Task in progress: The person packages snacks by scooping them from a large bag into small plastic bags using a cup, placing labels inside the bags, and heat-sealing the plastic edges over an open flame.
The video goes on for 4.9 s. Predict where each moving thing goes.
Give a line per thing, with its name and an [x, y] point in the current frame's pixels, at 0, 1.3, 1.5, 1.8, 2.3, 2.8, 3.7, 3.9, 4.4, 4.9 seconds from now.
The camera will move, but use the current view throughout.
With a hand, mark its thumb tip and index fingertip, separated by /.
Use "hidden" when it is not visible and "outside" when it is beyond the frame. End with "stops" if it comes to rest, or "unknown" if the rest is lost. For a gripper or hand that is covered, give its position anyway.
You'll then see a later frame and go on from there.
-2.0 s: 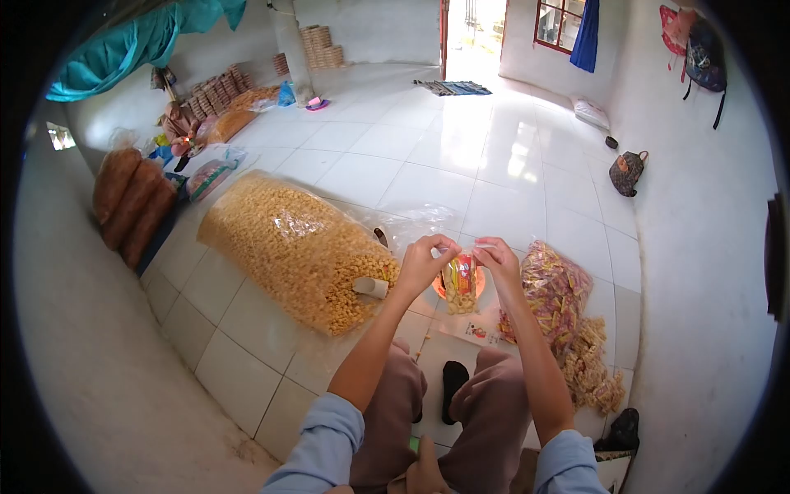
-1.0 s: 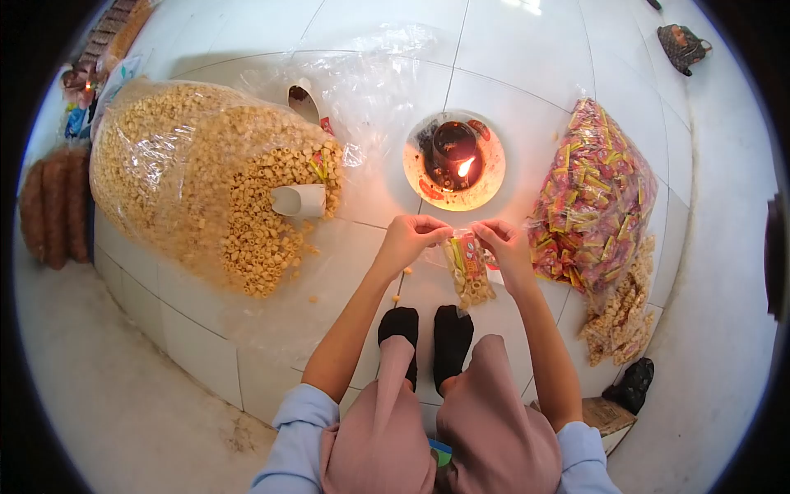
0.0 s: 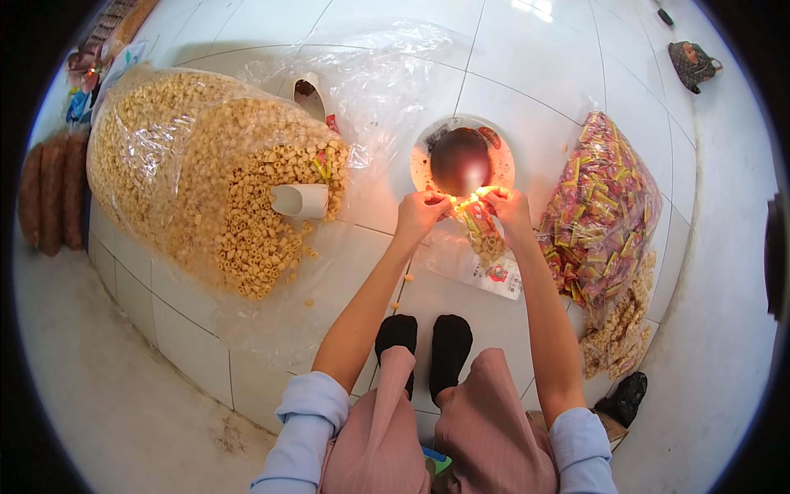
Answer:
small snack packet with red and yellow insert: [481, 232] [469, 243] [466, 258] [461, 265] [469, 262] [477, 249] [477, 221] [479, 221] [491, 222] [475, 223]
left hand: [451, 200]/[450, 203] [465, 238]/[460, 232] [462, 254]/[460, 244] [446, 261]/[447, 253] [455, 237]/[455, 232] [462, 212]/[465, 213] [451, 194]/[452, 195] [454, 192]/[454, 191] [471, 191]/[469, 194] [454, 192]/[453, 192]
right hand: [482, 192]/[479, 195] [495, 241]/[500, 224] [491, 250]/[492, 238] [484, 266]/[487, 247] [494, 235]/[488, 227] [496, 214]/[493, 213] [488, 189]/[484, 185] [490, 186]/[488, 184] [506, 189]/[505, 189] [491, 191]/[489, 190]

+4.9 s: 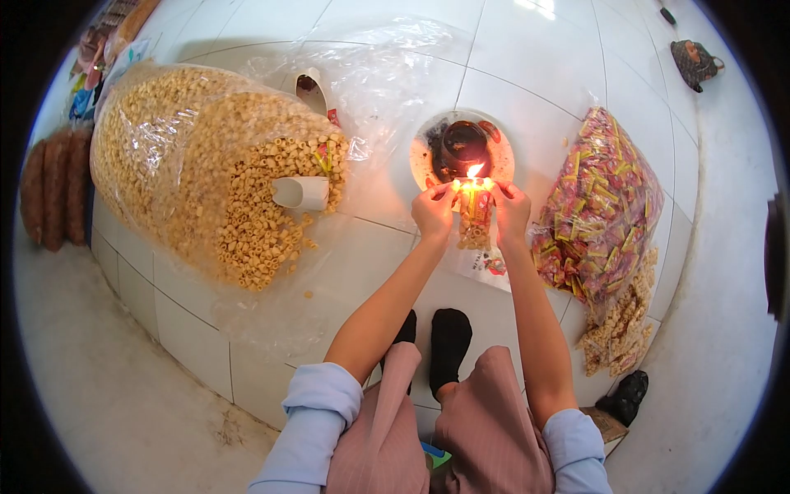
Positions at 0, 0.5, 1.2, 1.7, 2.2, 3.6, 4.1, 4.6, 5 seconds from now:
small snack packet with red and yellow insert: [474, 215] [488, 219] [462, 218] [496, 365] hidden [642, 376] [630, 368] hidden hidden
left hand: [453, 184]/[452, 184] [469, 189]/[469, 191] [439, 185]/[441, 190] [469, 325]/[453, 257] unknown
right hand: [490, 183]/[489, 183] [505, 186]/[503, 187] [478, 187]/[476, 186] [530, 327]/[534, 315] unknown

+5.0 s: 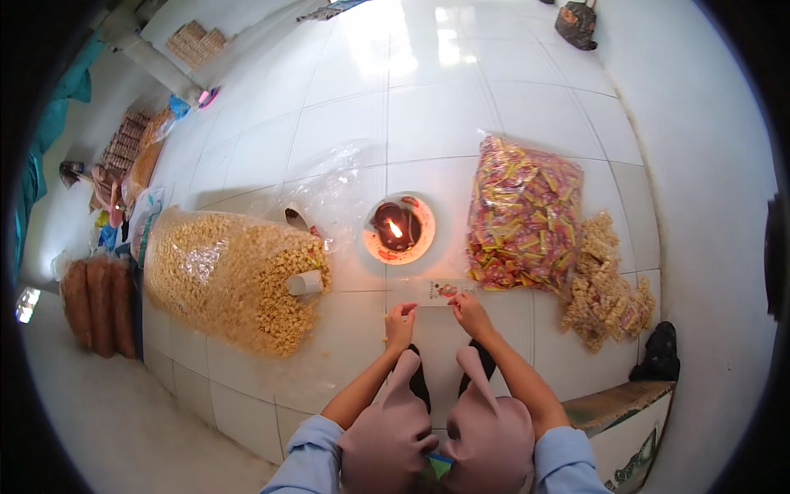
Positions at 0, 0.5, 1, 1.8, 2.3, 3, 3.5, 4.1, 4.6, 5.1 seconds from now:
small clear plastic bag: hidden [403, 289] [401, 289] [350, 261] [412, 286] [426, 287] [435, 294] [427, 309] [421, 318] [411, 302]
left hand: [413, 309]/[414, 303] [387, 293]/[376, 280] [378, 292]/[376, 295] [303, 268]/[289, 233] [415, 292]/[404, 258] [404, 298]/[405, 289] [412, 295]/[413, 286] [415, 313]/[405, 302] [407, 315]/[401, 299] [384, 297]/[378, 295]
right hand: [454, 305]/[453, 301] [420, 300]/[424, 281] [419, 299]/[425, 281] [401, 222]/[402, 220] [423, 262]/[436, 260] [475, 266]/[456, 254] [464, 283]/[441, 279] [448, 292]/[443, 283] [459, 308]/[453, 281] [480, 297]/[474, 277]

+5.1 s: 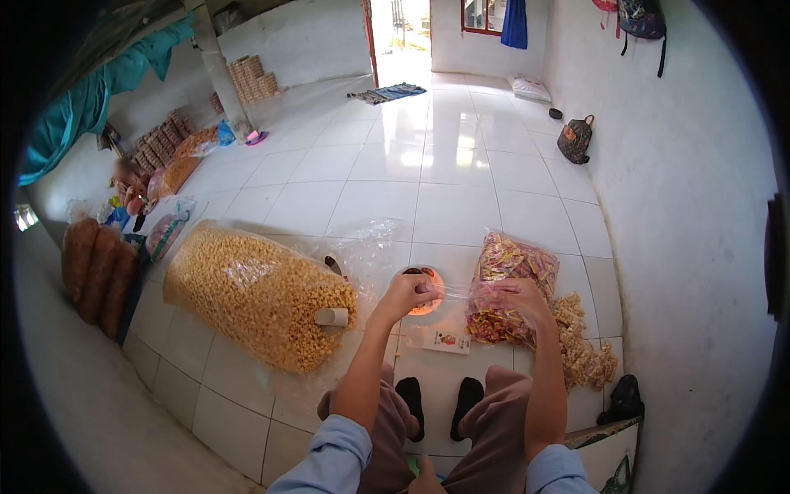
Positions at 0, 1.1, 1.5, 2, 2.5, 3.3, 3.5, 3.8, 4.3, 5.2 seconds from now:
small clear plastic bag: [454, 298] [361, 299] [313, 327] [316, 338] [320, 334] [322, 334] [321, 334] [317, 340] [308, 349] [308, 314]
white plastic scoop cup: [332, 317] [332, 317] [332, 317] [332, 317] [332, 317] [332, 317] [331, 317] [336, 321] [328, 328] [319, 288]
left hand: [439, 294]/[434, 295] [364, 305]/[353, 295] [316, 324]/[309, 326] [321, 337]/[311, 334] [328, 340]/[316, 331] [329, 337]/[318, 330] [324, 333]/[316, 333] [319, 338]/[311, 339] [310, 346]/[303, 348] [311, 316]/[298, 310]
right hand: [492, 292]/[488, 288] [366, 291]/[364, 285] [329, 308]/[328, 300] [323, 321]/[314, 315] [320, 335]/[317, 332] [322, 330]/[319, 328] [326, 317]/[324, 314] [337, 325]/[330, 303] [327, 331]/[314, 315] [325, 288]/[312, 272]

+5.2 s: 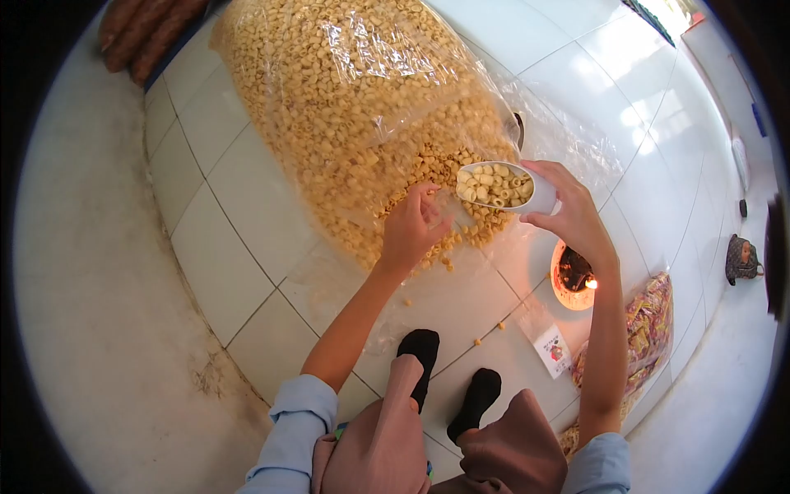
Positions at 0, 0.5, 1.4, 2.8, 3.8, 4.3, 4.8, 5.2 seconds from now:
small clear plastic bag: [449, 211] [447, 219] [445, 210] [434, 206] [467, 201] [477, 204] [473, 200] [463, 209]
white plastic scoop cup: [506, 188] [490, 203] [491, 176] [470, 225] stops
left hand: [450, 217]/[435, 190] [454, 226]/[447, 193] [435, 190]/[437, 192] [417, 187]/[417, 189] [469, 222]/[454, 209] [477, 231]/[469, 195] [465, 230]/[454, 213] [485, 232]/[468, 180]
right hand: [532, 216]/[530, 162] [514, 224]/[503, 180] [524, 194]/[501, 152] [468, 205]/[478, 173] [488, 196]/[495, 190] [493, 197]/[498, 191] [491, 198]/[498, 193] [483, 196]/[487, 190]

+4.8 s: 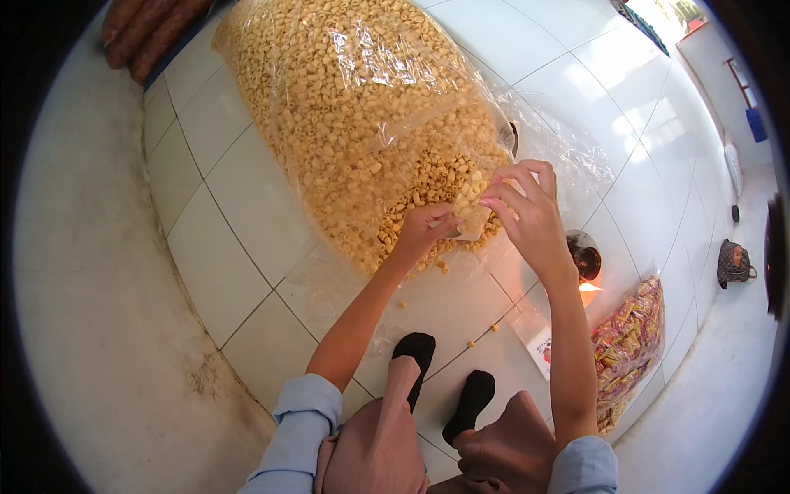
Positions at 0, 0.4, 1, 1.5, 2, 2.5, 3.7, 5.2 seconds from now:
small clear plastic bag: [470, 204] [460, 212] [451, 224] [445, 226] [461, 243] [412, 248] [427, 217] hidden
white plastic scoop cup: [468, 230] [468, 230] [468, 230] [468, 230] [468, 230] [447, 224] [481, 184] outside
left hand: [461, 234]/[450, 218] [481, 235]/[465, 186] [473, 243]/[455, 215] [469, 243]/[449, 225] [474, 249]/[466, 222] [436, 257]/[419, 236] [445, 233]/[417, 212] unknown
right hand: [488, 202]/[494, 197] [480, 199]/[484, 194] [467, 210]/[470, 205] [463, 221]/[464, 214] [486, 223]/[490, 218] [464, 234]/[467, 212] [517, 200]/[496, 162] unknown

